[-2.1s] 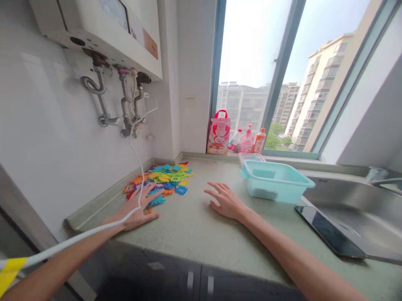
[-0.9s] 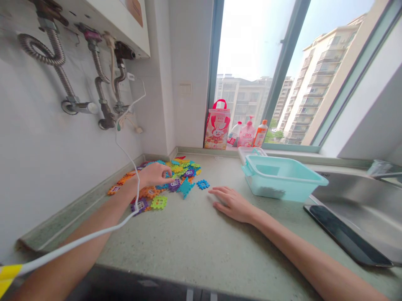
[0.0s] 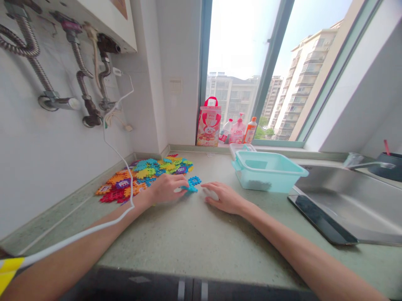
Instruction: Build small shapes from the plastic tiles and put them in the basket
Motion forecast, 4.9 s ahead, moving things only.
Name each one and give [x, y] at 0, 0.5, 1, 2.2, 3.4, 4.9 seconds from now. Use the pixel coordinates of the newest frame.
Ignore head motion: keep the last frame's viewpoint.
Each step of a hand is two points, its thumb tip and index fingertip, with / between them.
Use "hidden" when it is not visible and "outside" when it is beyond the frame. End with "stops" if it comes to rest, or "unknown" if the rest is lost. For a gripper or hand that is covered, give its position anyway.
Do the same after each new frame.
teal tile assembly: [190, 189] [195, 195] [197, 196] [195, 198] [198, 195] [202, 196]
teal plastic tile: hidden hidden hidden [142, 163] [189, 181] [200, 183]
left hand: [185, 189]/[187, 189] [189, 188]/[189, 188] [191, 195]/[193, 192] [149, 164]/[143, 161] [194, 183]/[193, 182] [198, 190]/[198, 188]
right hand: [207, 199]/[200, 187] [206, 200]/[199, 196] [202, 195]/[201, 197] [207, 196]/[205, 195] [208, 187]/[206, 188] [207, 184]/[204, 182]

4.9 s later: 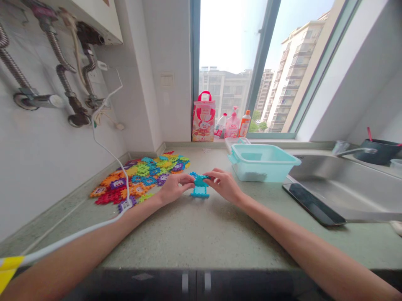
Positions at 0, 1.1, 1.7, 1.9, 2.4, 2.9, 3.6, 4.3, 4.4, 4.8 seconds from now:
left hand: [196, 185]/[196, 184] [199, 202]/[201, 176] [198, 200]/[202, 177] [198, 202]/[201, 177] [194, 195]/[197, 179] [193, 189]/[198, 189] [168, 168]/[172, 167] [148, 166]/[141, 162] [148, 163]/[142, 163] [143, 163]/[144, 159]
right hand: [204, 179]/[202, 178] [200, 181]/[201, 181] [200, 185]/[200, 184] [200, 185]/[200, 182] [203, 198]/[202, 199] [202, 197]/[201, 197] [203, 193]/[204, 192] [205, 187]/[202, 187] [205, 187]/[202, 187] [206, 182]/[204, 183]

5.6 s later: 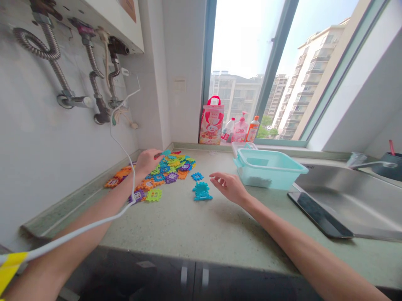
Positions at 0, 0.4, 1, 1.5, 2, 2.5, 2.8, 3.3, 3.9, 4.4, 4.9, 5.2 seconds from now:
teal plastic tile: [166, 154] [203, 179] [205, 181] hidden hidden hidden hidden hidden hidden hidden hidden hidden
teal plastic tile: hidden hidden hidden hidden hidden [188, 154] [203, 179] [198, 188] hidden hidden hidden hidden
teal plastic tile: hidden hidden hidden hidden hidden hidden hidden hidden [188, 153] [208, 171] [204, 183] hidden
left hand: [165, 157]/[164, 155] [199, 180]/[197, 178] [196, 183]/[199, 185] [168, 161]/[173, 159] [172, 157]/[172, 154] [185, 153]/[185, 152] [201, 176]/[200, 177] [186, 154]/[188, 155] [191, 154]/[185, 152] [200, 177]/[206, 175] [194, 191]/[189, 193] [197, 191]/[195, 186]
right hand: [211, 180]/[208, 179] [209, 182]/[206, 182] [209, 179]/[205, 179] [203, 184]/[198, 181] [210, 177]/[206, 175] [212, 175]/[209, 170] [208, 179]/[205, 177] [209, 180]/[205, 176] [209, 179]/[205, 175] [213, 173]/[207, 177] [207, 184]/[206, 179] [208, 184]/[208, 182]

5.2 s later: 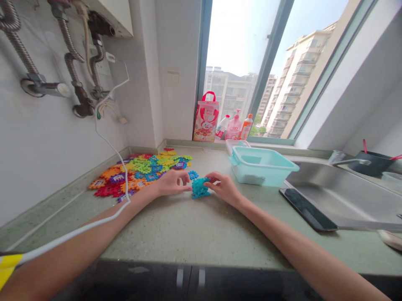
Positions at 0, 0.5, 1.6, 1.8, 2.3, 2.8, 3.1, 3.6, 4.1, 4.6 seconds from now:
teal tile assembly: [200, 188] [197, 193] [197, 191] [197, 190] [197, 190] [197, 193] [197, 193] [194, 192] [195, 189] [217, 161]
left hand: [193, 190]/[190, 185] [193, 206]/[199, 179] [197, 197]/[197, 185] [198, 198]/[196, 188] [197, 200]/[194, 193] [197, 202]/[199, 186] [199, 202]/[198, 191] [187, 199]/[196, 183] [195, 201]/[198, 182] [195, 197]/[196, 173]
right hand: [204, 183]/[204, 180] [204, 184]/[200, 180] [198, 202]/[198, 192] [198, 201]/[198, 192] [196, 202]/[199, 196] [203, 197]/[203, 191] [200, 196]/[200, 190] [203, 193]/[199, 194] [199, 200]/[195, 181] [222, 169]/[223, 152]

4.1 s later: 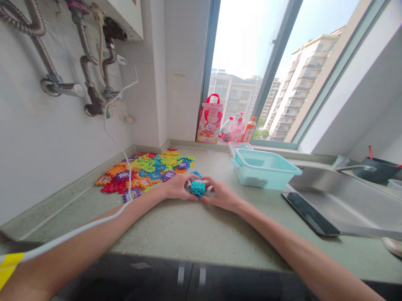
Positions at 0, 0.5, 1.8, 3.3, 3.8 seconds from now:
teal tile assembly: [198, 189] [220, 162] hidden hidden hidden
teal plastic tile: hidden hidden hidden [162, 155] [164, 147]
left hand: [197, 201]/[200, 182] [198, 196]/[199, 173] [161, 160]/[162, 156] [157, 159]/[159, 159] [166, 157]/[169, 156]
right hand: [202, 199]/[198, 181] [224, 170]/[226, 153] [213, 183]/[207, 174] [219, 184]/[209, 178] [217, 184]/[209, 172]

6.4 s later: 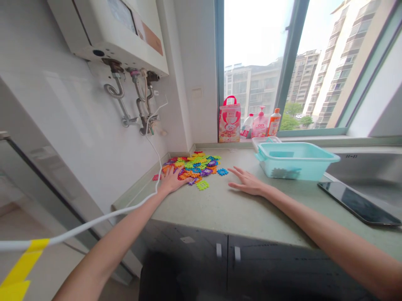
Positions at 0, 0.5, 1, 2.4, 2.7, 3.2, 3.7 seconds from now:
purple plastic tile: hidden hidden hidden [244, 168] [245, 166] [246, 178] [245, 178]
purple plastic tile: hidden hidden hidden [189, 161] [198, 159] [224, 184] [226, 184]
pile of colorful plastic tiles: [188, 167] [194, 161] stops
left hand: [189, 179]/[182, 167] [203, 168]/[192, 160] [201, 164]/[189, 159] [189, 159]/[190, 158] [198, 158]/[200, 156] [223, 179]/[226, 178] [227, 185]/[225, 187]
right hand: [230, 184]/[227, 169] [229, 187]/[226, 170] [229, 184]/[227, 169] [243, 170]/[239, 169] [245, 168]/[240, 165] [246, 175]/[243, 171] [248, 182]/[243, 175]

